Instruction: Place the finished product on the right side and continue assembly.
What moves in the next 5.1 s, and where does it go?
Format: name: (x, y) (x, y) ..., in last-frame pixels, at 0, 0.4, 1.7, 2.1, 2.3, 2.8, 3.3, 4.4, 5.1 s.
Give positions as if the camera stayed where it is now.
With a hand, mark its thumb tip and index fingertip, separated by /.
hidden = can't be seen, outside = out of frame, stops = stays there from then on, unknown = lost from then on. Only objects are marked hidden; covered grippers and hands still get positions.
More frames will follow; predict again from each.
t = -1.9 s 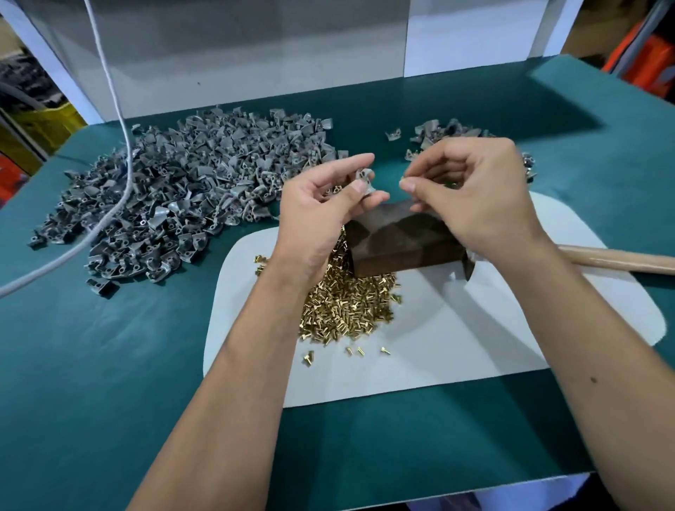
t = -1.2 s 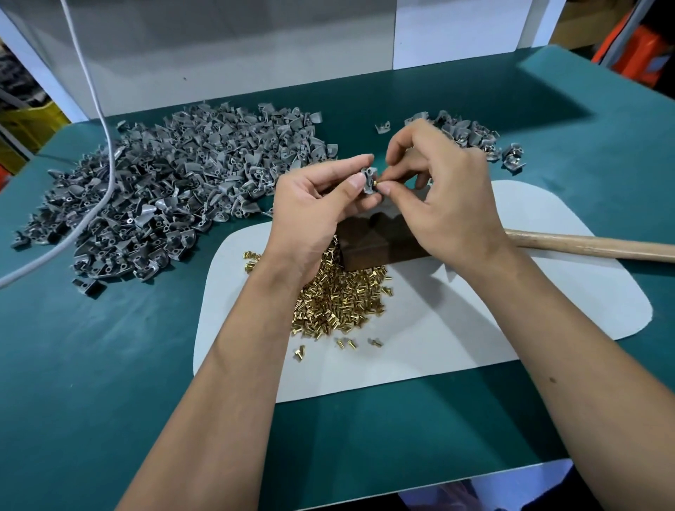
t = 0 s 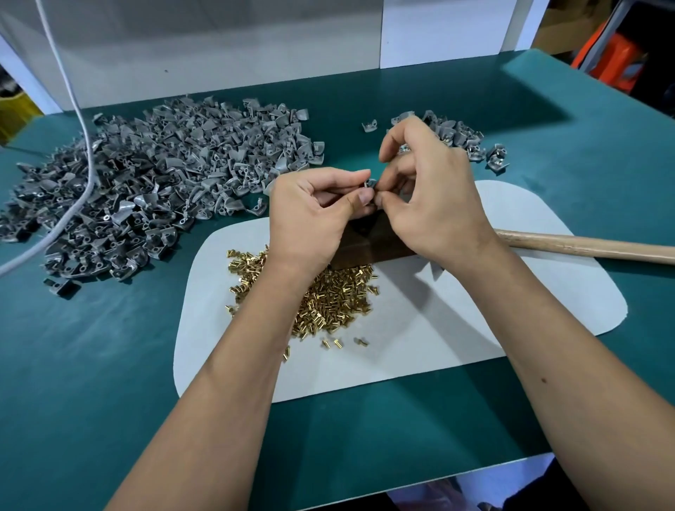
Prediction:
small gray plastic part: (370, 190) (359, 179) (357, 182) (363, 186) (358, 179) (355, 178) (365, 175) stops
left hand: (368, 196)/(366, 174) (350, 182)/(353, 167) (351, 187)/(350, 170) (357, 191)/(357, 173) (350, 184)/(351, 170) (339, 169)/(353, 179) (364, 192)/(360, 173) (353, 185)/(358, 184) (362, 198)/(353, 164)
right hand: (383, 194)/(386, 160) (370, 178)/(380, 158) (369, 181)/(381, 163) (373, 185)/(384, 172) (373, 179)/(376, 165) (373, 170)/(369, 170) (379, 168)/(375, 169) (375, 170)/(371, 170) (375, 172)/(371, 172)

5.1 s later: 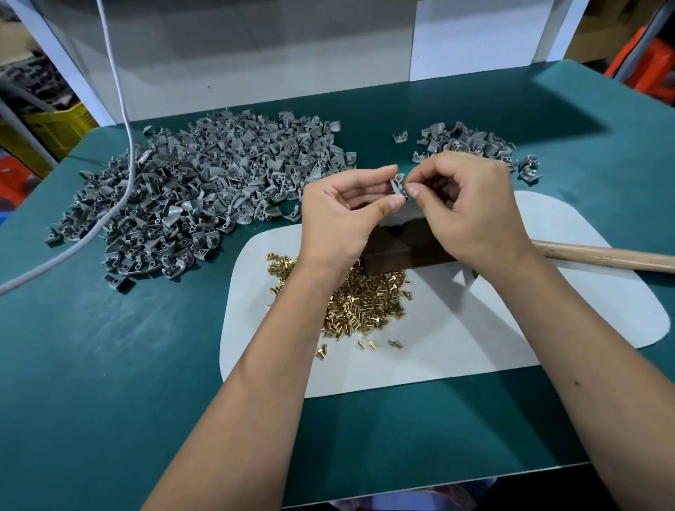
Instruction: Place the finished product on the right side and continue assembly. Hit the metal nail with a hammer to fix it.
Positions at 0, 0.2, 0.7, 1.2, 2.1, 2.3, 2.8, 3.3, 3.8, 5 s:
hammer with wooden handle: (580, 254) (580, 254) (580, 254) (580, 254) (483, 139) (453, 175) (473, 126) (441, 173) (440, 178) (562, 246)
small gray plastic part: (399, 185) (402, 189) (401, 191) (411, 218) (418, 216) (415, 218) (417, 216) (417, 219) (415, 218) (412, 212)
left hand: (399, 208)/(391, 175) (400, 209)/(393, 175) (404, 210)/(395, 188) (400, 221)/(400, 213) (409, 223)/(406, 220) (404, 223)/(403, 220) (409, 223)/(406, 219) (410, 223)/(407, 219) (407, 223)/(404, 218) (402, 213)/(409, 215)
right hand: (413, 183)/(408, 184) (415, 187)/(409, 189) (414, 190)/(408, 193) (508, 247)/(515, 235) (462, 146)/(467, 178) (441, 186)/(475, 212) (449, 147)/(454, 173) (434, 177)/(470, 201) (432, 180)/(446, 207) (502, 248)/(504, 245)

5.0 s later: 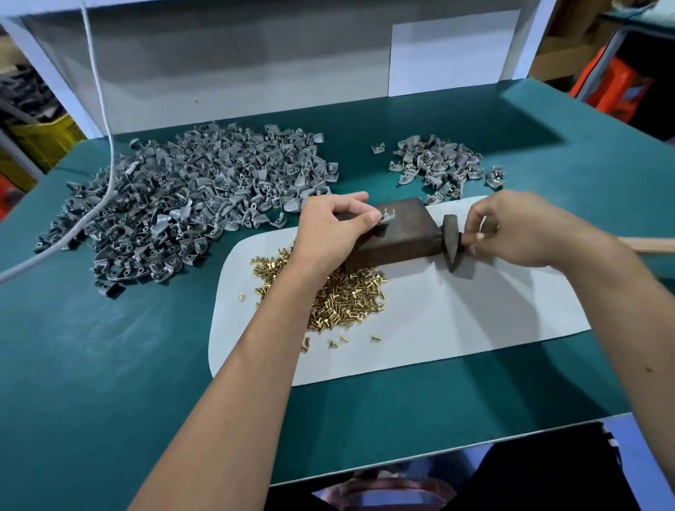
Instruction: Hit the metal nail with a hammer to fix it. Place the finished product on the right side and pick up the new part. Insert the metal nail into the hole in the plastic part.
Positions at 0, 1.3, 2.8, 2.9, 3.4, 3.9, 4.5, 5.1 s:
hammer with wooden handle: (517, 242) hidden (533, 245) stops
small gray plastic part: hidden hidden (356, 191) (357, 193) (370, 197) (374, 203) (372, 200) (371, 195)
left hand: (379, 216)/(384, 217) (303, 224)/(317, 212) (360, 208)/(352, 183) (363, 210)/(356, 185) (380, 213)/(367, 188) (383, 213)/(373, 194) (382, 213)/(370, 190) (359, 187)/(370, 191)
right hand: (470, 248)/(471, 244) (323, 212)/(341, 203) (380, 200)/(373, 197) (384, 196)/(376, 195) (384, 193)/(378, 192) (384, 198)/(379, 200) (386, 194)/(376, 194) (381, 190)/(378, 190)

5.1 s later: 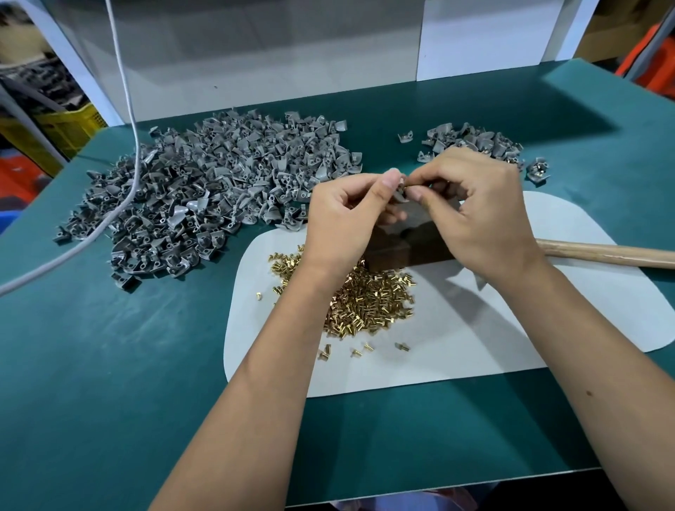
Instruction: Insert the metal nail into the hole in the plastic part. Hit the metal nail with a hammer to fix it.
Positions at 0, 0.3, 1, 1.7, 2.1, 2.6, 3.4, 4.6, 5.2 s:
hammer with wooden handle: (589, 252) (589, 252) (589, 252) (533, 245) (474, 152) (436, 173) (448, 133) (428, 172) (472, 161)
small gray plastic part: (401, 191) (401, 185) (403, 193) (409, 214) (410, 216) (408, 218) (410, 214) (406, 220) (411, 212)
left hand: (388, 181)/(399, 186) (398, 205)/(398, 183) (402, 213)/(398, 183) (403, 220)/(398, 216) (398, 227)/(400, 221) (399, 223)/(404, 215) (401, 221)/(404, 210) (396, 225)/(401, 215) (398, 218)/(402, 212)
right hand: (413, 185)/(409, 185) (418, 185)/(412, 185) (417, 191)/(409, 191) (507, 254)/(507, 246) (456, 172)/(475, 195) (427, 185)/(461, 208) (442, 144)/(458, 166) (422, 191)/(440, 212) (457, 179)/(494, 195)

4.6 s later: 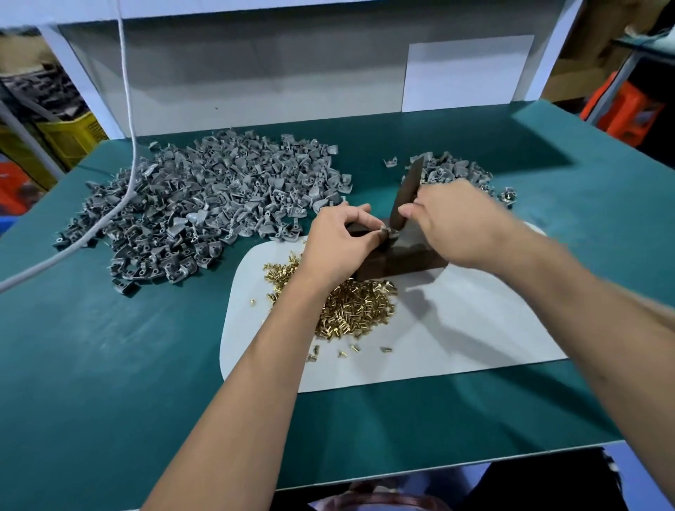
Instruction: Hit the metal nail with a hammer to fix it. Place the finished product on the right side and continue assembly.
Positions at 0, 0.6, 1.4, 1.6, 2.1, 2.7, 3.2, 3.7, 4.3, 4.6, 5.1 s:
hammer with wooden handle: (408, 193) (446, 186) (546, 261) stops
left hand: (381, 238)/(385, 230) (383, 232)/(386, 227) (380, 227)/(386, 231) (349, 204)/(356, 215) (288, 224)/(293, 217) (258, 229)/(270, 218) (280, 209)/(279, 197) (309, 228)/(327, 218) (317, 234)/(335, 238) (333, 233)/(345, 228) (315, 234)/(316, 231)
right hand: (404, 209)/(419, 227) (434, 199)/(465, 215) (390, 225)/(390, 222) (393, 202)/(417, 220) (372, 199)/(379, 200) (305, 243)/(305, 241) (320, 221)/(318, 218) (405, 200)/(394, 194) (413, 205)/(405, 198) (425, 206)/(416, 200) (403, 212)/(395, 205)

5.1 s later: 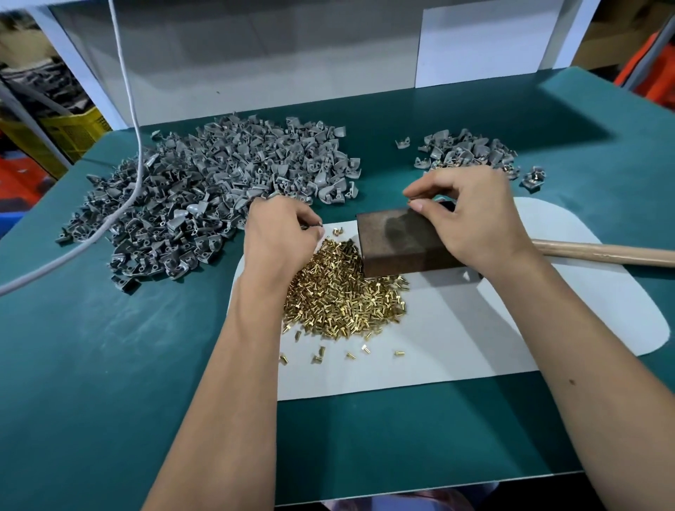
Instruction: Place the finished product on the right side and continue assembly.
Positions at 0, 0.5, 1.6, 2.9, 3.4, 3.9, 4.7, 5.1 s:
small gray plastic part: hidden (366, 197) (386, 195) (397, 201) (397, 199) (396, 192) (402, 200) (401, 204)
left hand: (321, 225)/(321, 222) (374, 201)/(373, 187) (384, 203)/(385, 184) (402, 218)/(393, 195) (400, 213)/(395, 191) (385, 193)/(390, 185) (402, 215)/(401, 200) (397, 215)/(399, 201)
right hand: (416, 200)/(407, 192) (409, 194)/(405, 193) (402, 197)/(398, 197) (408, 197)/(404, 201) (413, 197)/(407, 198) (412, 190)/(410, 190) (415, 195)/(409, 196) (411, 198)/(404, 197)

